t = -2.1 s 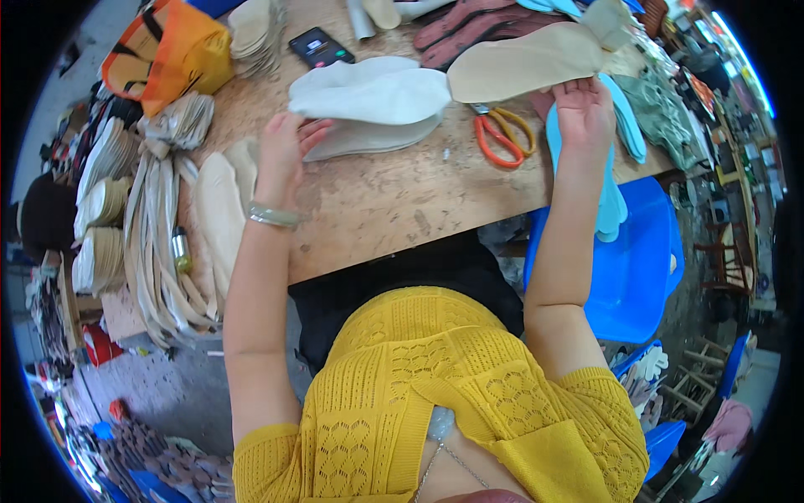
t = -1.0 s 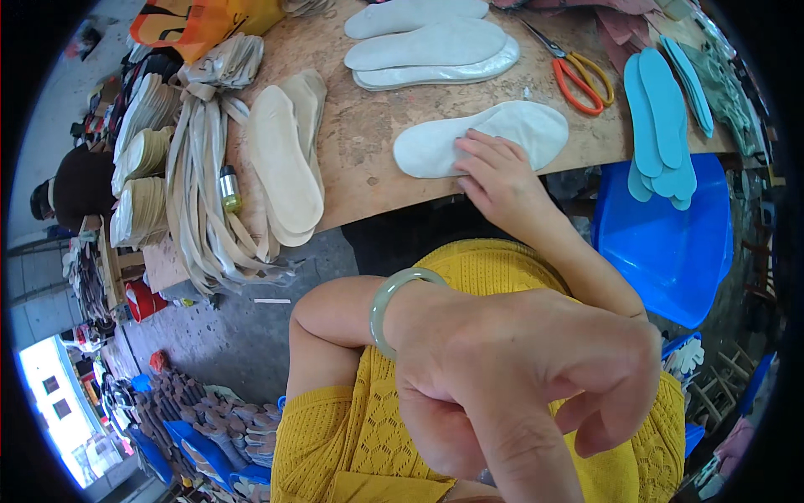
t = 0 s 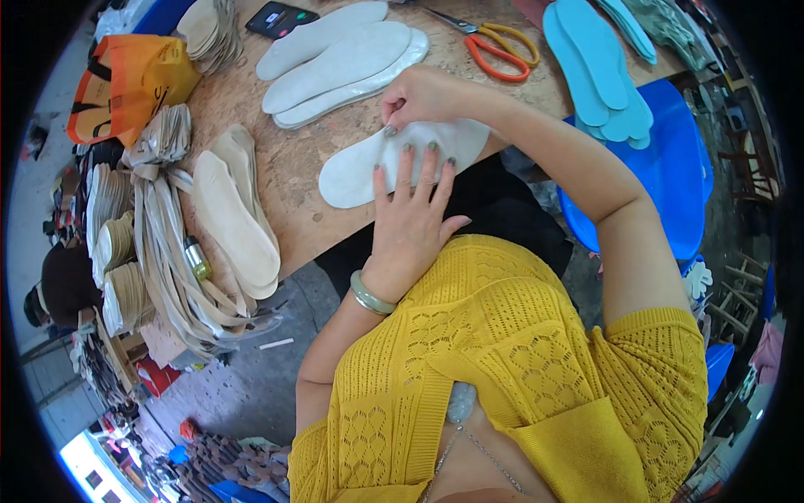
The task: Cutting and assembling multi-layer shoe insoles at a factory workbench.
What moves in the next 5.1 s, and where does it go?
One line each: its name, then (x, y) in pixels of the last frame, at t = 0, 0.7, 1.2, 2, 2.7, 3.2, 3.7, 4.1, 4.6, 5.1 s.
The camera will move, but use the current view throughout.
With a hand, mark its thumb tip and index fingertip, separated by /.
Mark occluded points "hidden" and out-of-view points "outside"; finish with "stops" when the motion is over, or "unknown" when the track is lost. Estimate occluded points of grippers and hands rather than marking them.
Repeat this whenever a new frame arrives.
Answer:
beige and white insole cover: (402, 160) (405, 133) (432, 151) (448, 196) (428, 183) (434, 140) (417, 143) (413, 149) (387, 146) (387, 146)
blue insole pad with printed white backing: (593, 53) (593, 53) (593, 53) (593, 53) (593, 53) (593, 53) (598, 25) (680, 28) (436, 170) (411, 153)
left hand: (463, 222)/(449, 165) (380, 137)/(387, 136) (407, 162)/(407, 148) (336, 167)/(402, 168) (399, 170)/(396, 179) (368, 179)/(348, 151) (408, 216)/(394, 180) (436, 222)/(424, 181) (367, 230)/(382, 218) (372, 236)/(357, 221)
right hand: (398, 123)/(394, 121) (455, 32)/(435, 19) (450, 175)/(426, 151) (459, 174)/(434, 162) (475, 128)/(444, 108) (487, 85)/(495, 55) (611, 49)/(600, 28) (687, 50)/(698, 31) (493, 121)/(492, 67) (458, 107)/(460, 80)

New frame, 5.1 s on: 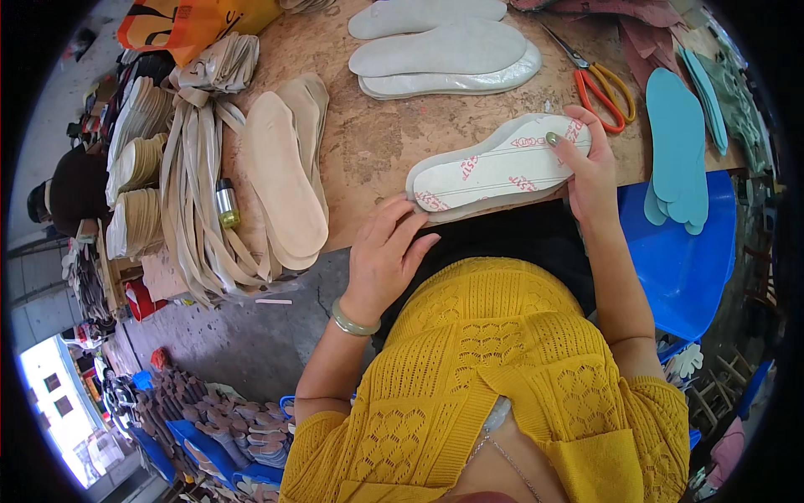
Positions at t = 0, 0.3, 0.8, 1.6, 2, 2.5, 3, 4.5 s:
beige and white insole cover: (484, 153) (484, 153) (510, 134) (500, 172) (526, 191) (525, 180) (501, 165) (477, 137)
blue insole pad with printed white backing: (500, 169) (503, 169) (512, 163) (510, 173) (507, 153) (502, 120) hidden hidden
left hand: (431, 237)/(423, 218) (432, 235)/(423, 216) (489, 204)/(490, 158) (481, 217)/(493, 179) (491, 196)/(490, 169) (507, 188)/(498, 155) (457, 138)/(470, 141) (441, 132)/(448, 131)
right hand: (555, 139)/(563, 112) (556, 142)/(566, 114) (546, 146)/(578, 103) (573, 129)/(585, 111) (575, 117)/(554, 88) (555, 84)/(533, 70) (513, 117)/(505, 98) (493, 119)/(478, 124)

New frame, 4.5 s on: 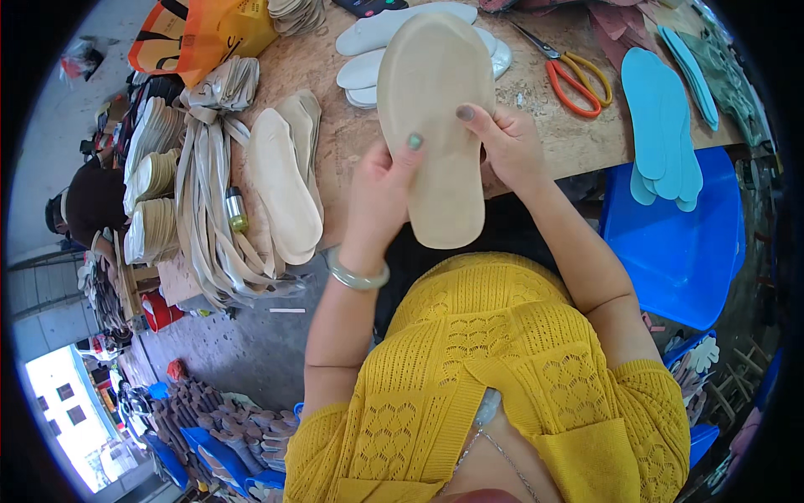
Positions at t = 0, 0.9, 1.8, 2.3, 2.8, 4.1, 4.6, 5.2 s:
beige and white insole cover: (440, 131) (433, 176) (419, 163) (405, 162) (400, 162) (279, 174) stops
beige and white insole cover: (361, 70) (361, 70) (361, 70) (361, 70) (361, 70) (392, 59) (437, 108) (449, 103)
left hand: (408, 131)/(421, 131) (386, 110)/(416, 118) (275, 157)/(265, 145) (303, 160)/(289, 145) (298, 163)/(285, 150) (340, 175)/(349, 155) (402, 111)/(402, 110) (429, 125)/(433, 114)
right hand: (457, 114)/(447, 121) (438, 202)/(430, 187) (444, 188)/(442, 197) (435, 182)/(434, 190) (429, 184)/(426, 183) (404, 75)/(395, 62) (453, 135)/(440, 117) (452, 129)/(452, 117)

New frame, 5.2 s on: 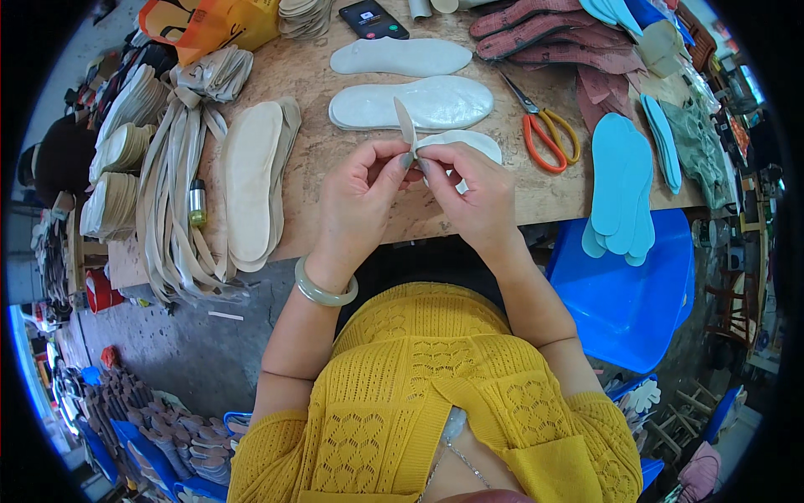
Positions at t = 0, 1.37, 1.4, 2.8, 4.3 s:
beige and white insole cover: (433, 145) (468, 118) (485, 112) (420, 203) (430, 198)
beige and white insole cover: hidden (425, 111) (423, 105) (399, 93) (399, 93)
left hand: (406, 159)/(411, 149) (413, 107)/(420, 104) (407, 94)/(415, 92) (466, 255)/(461, 195) (456, 255)/(483, 208)
right hand: (426, 167)/(429, 155) (509, 121)/(497, 110) (537, 113)/(526, 99) (464, 162)/(476, 160) (583, 179)/(606, 166)

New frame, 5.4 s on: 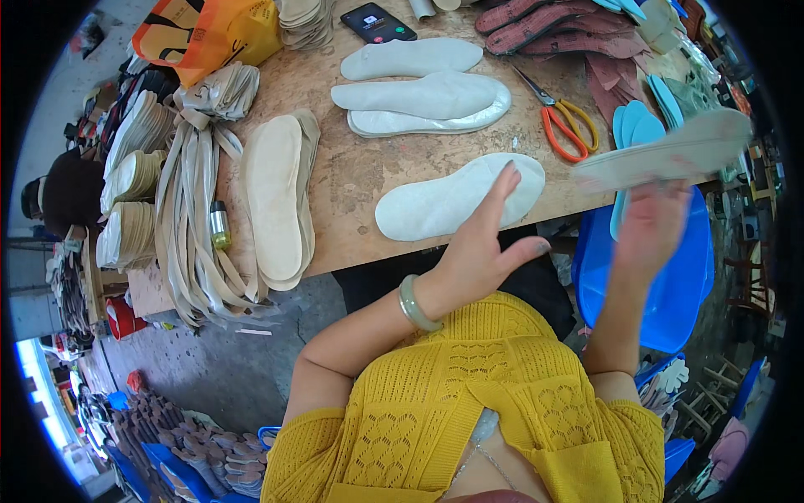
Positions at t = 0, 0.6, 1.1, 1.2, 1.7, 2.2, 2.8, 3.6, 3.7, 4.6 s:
beige and white insole cover: (455, 199) (455, 199) (455, 199) (455, 199) (455, 199) (478, 163) (469, 173) (455, 248) (451, 247) (458, 222)
blue insole pad with printed white backing: (663, 153) (486, 225) (455, 193) (456, 192) (467, 193) (488, 188) (488, 190) hidden hidden hidden
left hand: (546, 252)/(528, 180) (398, 246)/(411, 224) (406, 258)/(387, 237) (406, 256)/(388, 238) (421, 243)/(403, 218) (456, 227)/(452, 183) (464, 222)/(467, 183) (436, 233)/(449, 229) (435, 232)/(446, 229) (412, 154)/(436, 156)
right hand: (655, 185)/(674, 158) (549, 180)/(546, 159) (525, 160)/(529, 143) (525, 163)/(529, 145) (517, 165)/(520, 153) (504, 180)/(532, 145) (502, 171)/(524, 145) (457, 285)/(456, 230) (472, 233)/(476, 180) (494, 150)/(480, 157)

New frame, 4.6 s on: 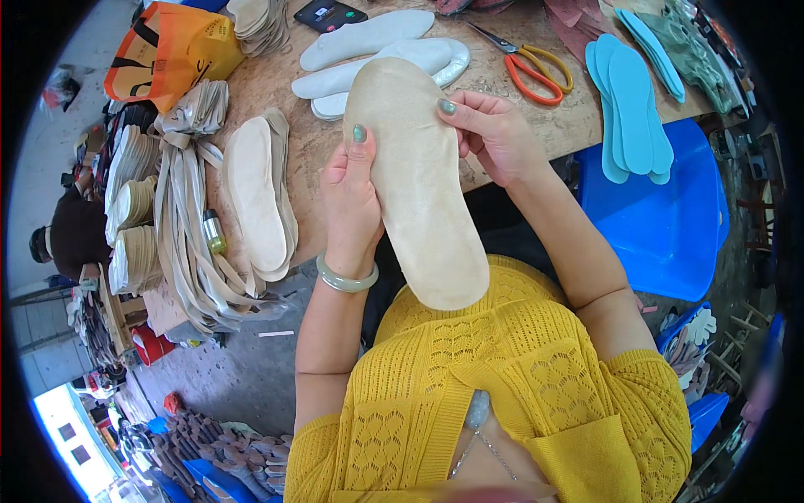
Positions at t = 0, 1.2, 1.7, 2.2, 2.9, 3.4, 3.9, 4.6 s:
beige and white insole cover: (415, 182) (443, 149) (447, 155) (435, 162) (430, 183) (419, 183) (385, 131) (240, 185)
left hand: (362, 127)/(390, 124) (401, 113)/(404, 118) (401, 116)/(412, 126) (386, 127)/(397, 124) (412, 111)/(420, 104) (380, 106)/(380, 128) (320, 60)/(335, 80) (206, 187)/(216, 185)
right hand: (445, 106)/(435, 116) (443, 96)/(452, 94) (446, 94)/(447, 80) (440, 96)/(448, 91) (440, 89)/(435, 82) (418, 86)/(413, 91) (400, 193)/(398, 188) (388, 220)/(370, 201)

